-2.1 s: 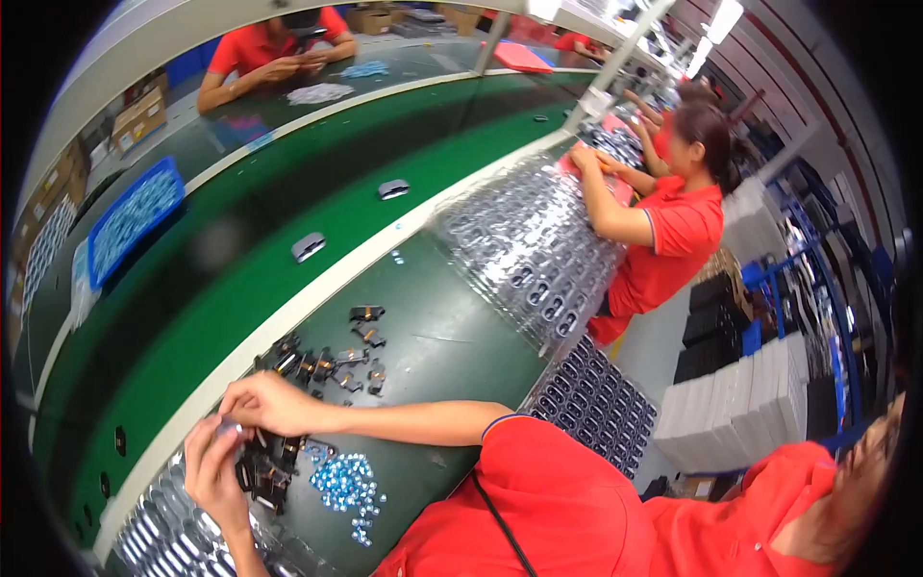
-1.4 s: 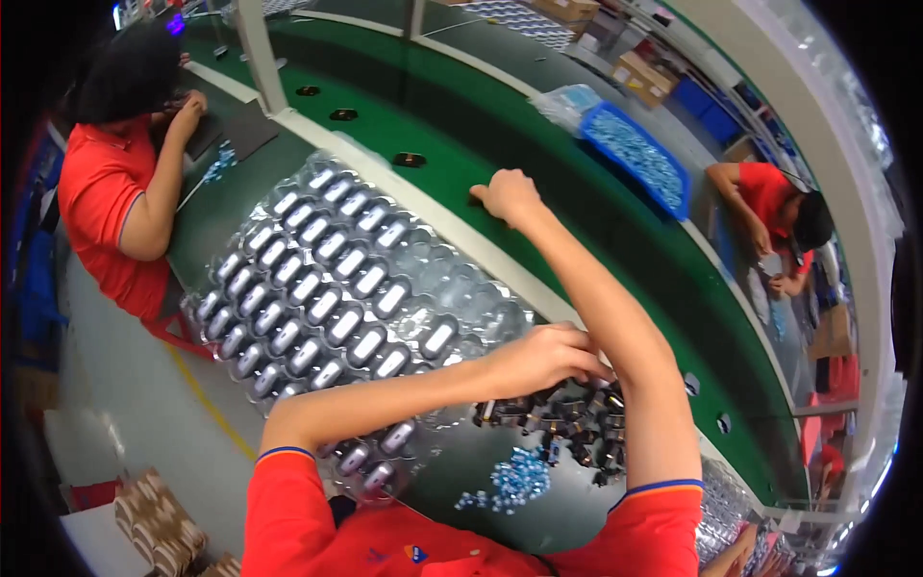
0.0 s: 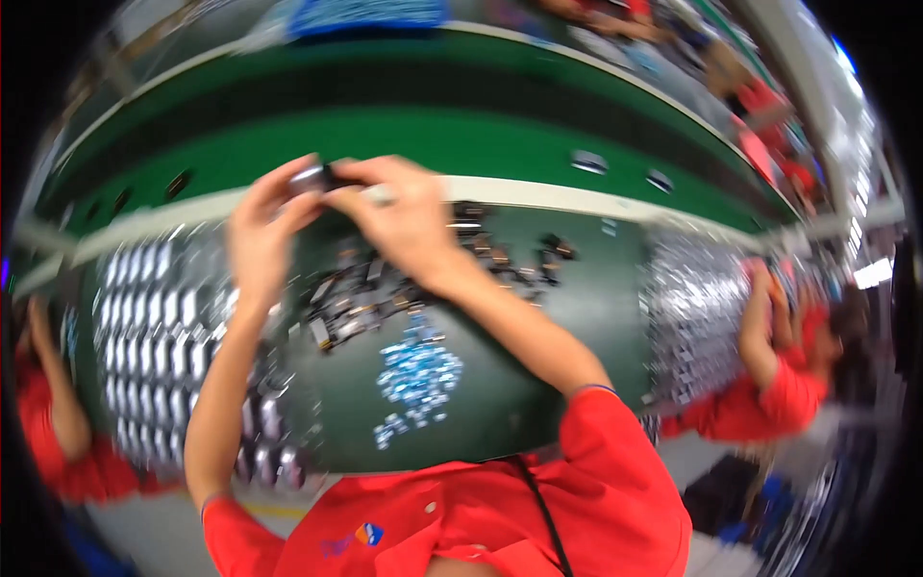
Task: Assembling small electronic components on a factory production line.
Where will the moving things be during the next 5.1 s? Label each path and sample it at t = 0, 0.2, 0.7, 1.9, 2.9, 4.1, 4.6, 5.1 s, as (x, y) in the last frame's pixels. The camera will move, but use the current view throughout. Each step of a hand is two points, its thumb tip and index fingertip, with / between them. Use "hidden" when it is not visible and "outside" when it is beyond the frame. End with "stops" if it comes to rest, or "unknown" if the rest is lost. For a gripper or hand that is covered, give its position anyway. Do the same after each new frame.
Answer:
silver case shell: (307, 179) (296, 177) (273, 182) (266, 196) (439, 117) (540, 147) stops
silver case shell: hidden hidden hidden hidden (171, 261) (318, 171) (314, 177) (320, 186)
black plastic insert: (330, 177) (342, 177) (339, 177) (296, 192) hidden hidden hidden hidden
small blue button piece: hidden hidden hidden hidden hidden hidden (366, 203) (351, 177)
left hand: (311, 195)/(306, 162) (306, 189)/(302, 158) (280, 194)/(280, 164) (265, 196)/(266, 171) (162, 254)/(153, 237) (320, 185)/(319, 157) (314, 182)/(314, 151) (315, 186)/(313, 159)
right hand: (338, 199)/(347, 169) (347, 195)/(357, 168) (350, 199)/(350, 174) (337, 195)/(330, 192) (417, 133)/(409, 109) (419, 347)/(405, 339) (370, 201)/(361, 194) (353, 173)/(345, 167)

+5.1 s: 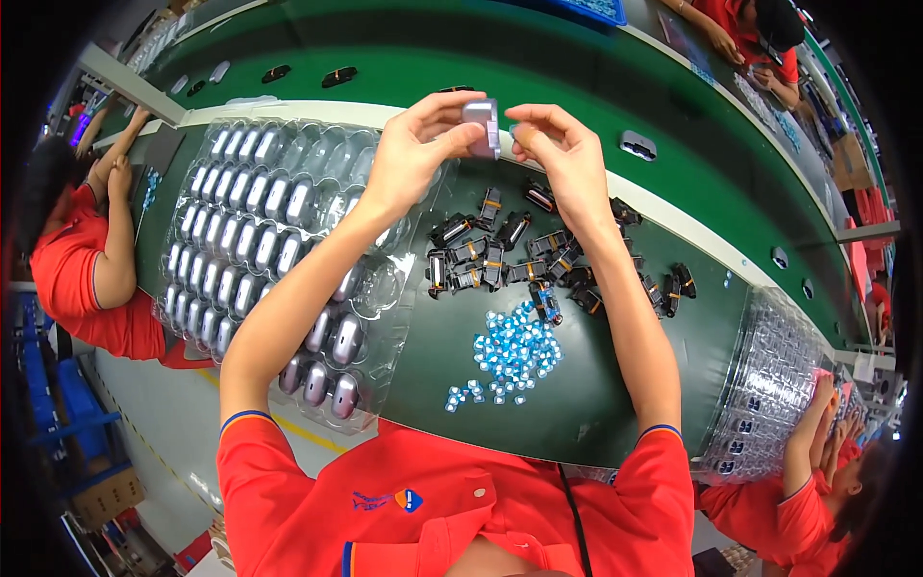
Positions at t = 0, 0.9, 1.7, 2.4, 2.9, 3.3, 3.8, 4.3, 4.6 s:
silver case shell: (482, 128) (495, 164) (554, 168) (472, 108) (448, 107) (476, 116) (480, 121) (538, 125) (569, 130)
black plastic insert: (456, 91) (456, 91) (456, 91) (491, 101) (514, 110) (490, 122) (493, 122) hidden hidden
left hand: (479, 125)/(480, 100) (499, 143)/(497, 144) (514, 176)/(534, 161) (470, 123)/(472, 95) (429, 105)/(432, 88) (425, 116)/(430, 104) (415, 115)/(423, 104) (423, 115)/(428, 94) (411, 128)/(431, 94)
right hand: (518, 128)/(510, 120) (514, 143)/(512, 130) (535, 161)/(531, 145) (504, 102)/(506, 105) (515, 126)/(514, 95) (501, 146)/(503, 109) (495, 150)/(505, 117) (456, 127)/(447, 106) (413, 167)/(401, 148)

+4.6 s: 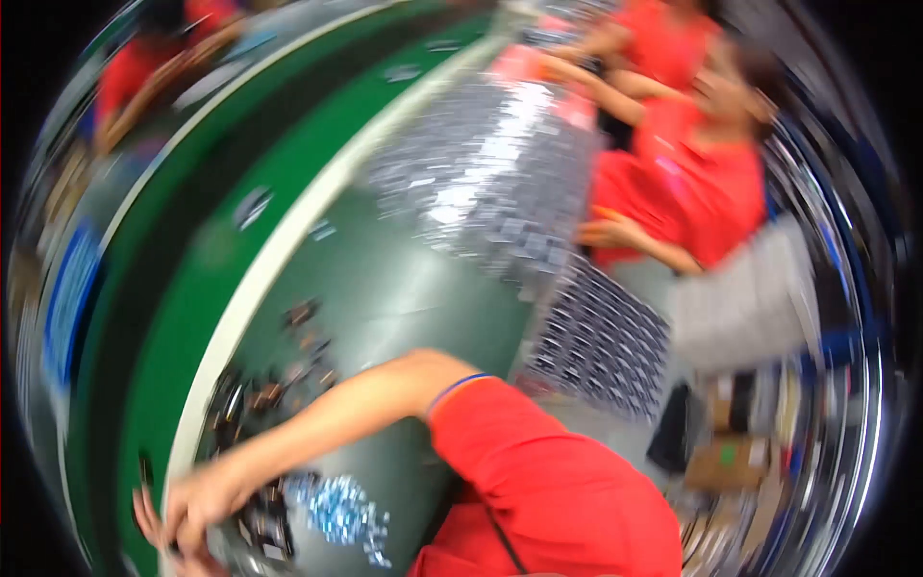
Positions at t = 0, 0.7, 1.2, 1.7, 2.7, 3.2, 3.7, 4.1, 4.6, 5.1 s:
silver case shell: (163, 457) (170, 418) stops
silver case shell: hidden (233, 558) (234, 557) (231, 559) (190, 470) (176, 485) (156, 498) (160, 505) (173, 533) (175, 363)
black plastic insert: (141, 467) (141, 467) (141, 467) (141, 467) (141, 467) (141, 467) (169, 364) (171, 407) (183, 409) hidden
left hand: (170, 531)/(148, 491) outside (255, 563)/(239, 566) (229, 563)/(210, 568) (194, 477)/(185, 466) (182, 484)/(168, 470) (167, 476)/(146, 460) (168, 475)/(147, 456) (178, 487)/(155, 457) (180, 572)/(165, 571)
right hand: (193, 559)/(183, 553) (229, 457)/(216, 454) (319, 498)/(312, 499) (235, 479)/(230, 472) (188, 435)/(183, 431) (177, 443)/(175, 439) (167, 401)/(155, 382) (175, 453)/(146, 438) (173, 469)/(172, 471) (182, 332)/(166, 318)

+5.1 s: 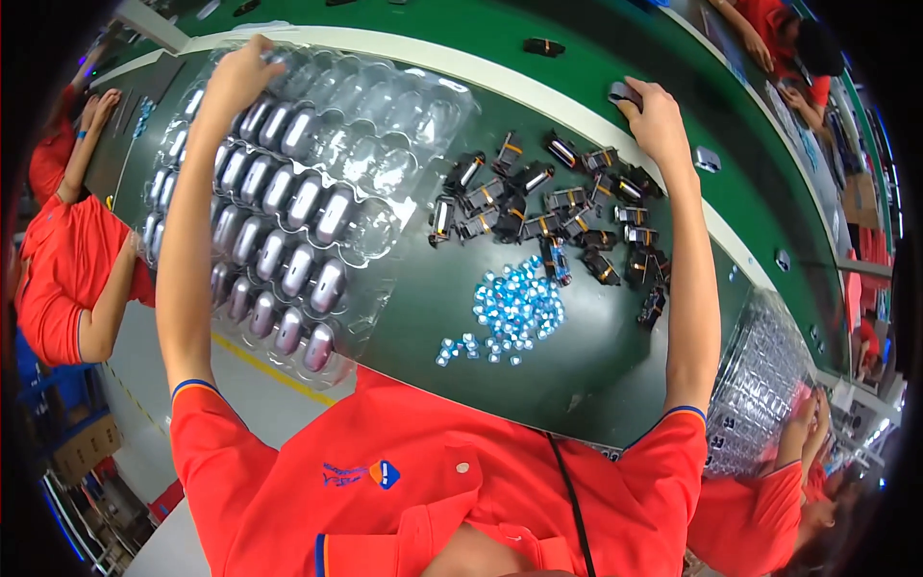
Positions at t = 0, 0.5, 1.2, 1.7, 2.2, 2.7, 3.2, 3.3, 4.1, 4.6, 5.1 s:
silver case shell: (625, 95) (778, 207) stops
silver case shell: (274, 63) (363, 50) (573, 77) (578, 70) (586, 80) (590, 84) (593, 94) (596, 106) (610, 83) (576, 66) (588, 88)
black plastic insert: (544, 46) (544, 46) (544, 46) (544, 46) (544, 46) (544, 46) (544, 46) (544, 46) (544, 46) (624, 72) (612, 94)
small blue button piece: hidden hidden (573, 102) (574, 129) (573, 132) (558, 148) hidden hidden hidden hidden hidden
left hand: (277, 62)/(269, 41) (323, 21)/(315, 2) (546, 97)/(560, 64) (532, 89)/(547, 59) (536, 94)/(555, 65) (532, 96)/(557, 69) (538, 105)/(559, 75) (539, 110)/(567, 87) (526, 97)/(551, 69) (531, 83)/(544, 52) (540, 93)/(552, 65)
right hand: (625, 93)/(631, 74) (516, 269)/(512, 255) (588, 105)/(580, 101) (578, 132)/(568, 126) (578, 135)/(563, 132) (560, 147)/(545, 135) (573, 115)/(566, 105) (571, 117)/(567, 106) (608, 110)/(604, 113) (597, 100)/(610, 72) (570, 120)/(581, 84)

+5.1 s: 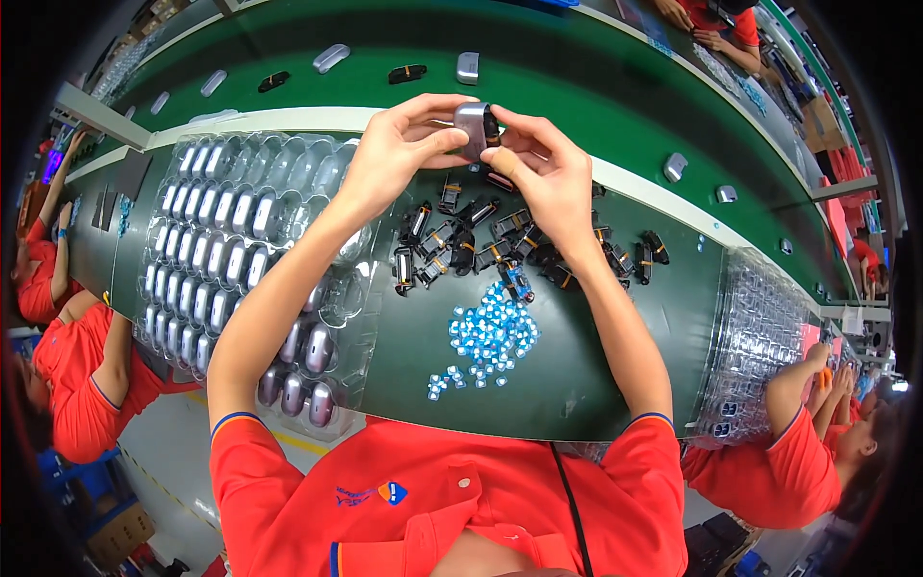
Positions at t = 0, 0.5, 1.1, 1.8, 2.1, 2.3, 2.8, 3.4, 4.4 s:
silver case shell: (472, 130) (502, 136) (619, 122) stops
silver case shell: (467, 66) (467, 66) (496, 72) (383, 63) (412, 74) (417, 73) (439, 81) (489, 50) (562, 96)
silver case shell: (332, 58) (332, 58) (332, 58) (332, 58) (332, 58) (332, 58) (332, 58) (332, 58) (284, 35)
black plastic insert: (492, 128) (519, 138) hidden hidden hidden hidden hidden hidden hidden
black plastic insert: (407, 74) (407, 74) (421, 66) (432, 61) (424, 66) (427, 66) (441, 81) hidden hidden
left hand: (462, 135)/(469, 104) (484, 149)/(497, 120) (504, 76)/(495, 61) (389, 70)/(383, 46) (417, 79)/(413, 54) (422, 79)/(418, 53) (431, 84)/(431, 51) (423, 42)/(426, 29) (286, 39)/(283, 19)
right hand: (495, 152)/(497, 115) (506, 143)/(476, 146) (548, 118)/(568, 128) (437, 77)/(437, 55) (441, 81)/(443, 54) (443, 87)/(447, 61) (458, 67)/(430, 70) (481, 52)/(478, 48) (337, 86)/(342, 82)

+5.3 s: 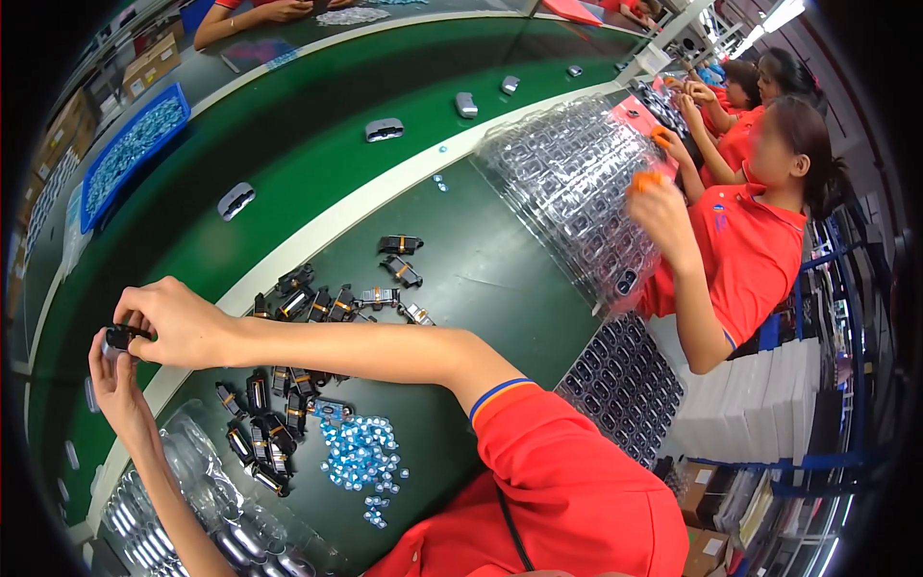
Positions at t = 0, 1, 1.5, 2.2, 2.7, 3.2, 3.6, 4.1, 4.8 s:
silver case shell: (113, 343) (116, 349) (112, 347) (122, 372) (185, 271) stops
silver case shell: (83, 514) (83, 514) (83, 514) (83, 514) (83, 514) (102, 382) (95, 459) (97, 486) (99, 496)
black plastic insert: (124, 335) (121, 339) (117, 338) (121, 388) hidden hidden hidden hidden hidden
black plastic insert: (242, 356) (242, 356) (242, 356) (242, 356) (242, 356) (236, 365) (219, 327) (153, 327) (162, 326)
left hand: (120, 353)/(105, 329) (123, 357)/(109, 335) (135, 342)/(117, 321) (144, 359)/(124, 328) (97, 336)/(88, 326) (127, 324)/(120, 318) (139, 332)/(128, 306) (155, 330)/(141, 300) (158, 331)/(145, 301)
right hand: (135, 349)/(129, 325) (139, 351)/(130, 328) (140, 343)/(126, 319) (133, 354)/(130, 363) (193, 264)/(184, 244) (246, 376)/(252, 346) (231, 339)/(223, 319) (173, 331)/(154, 294) (165, 319)/(154, 300)

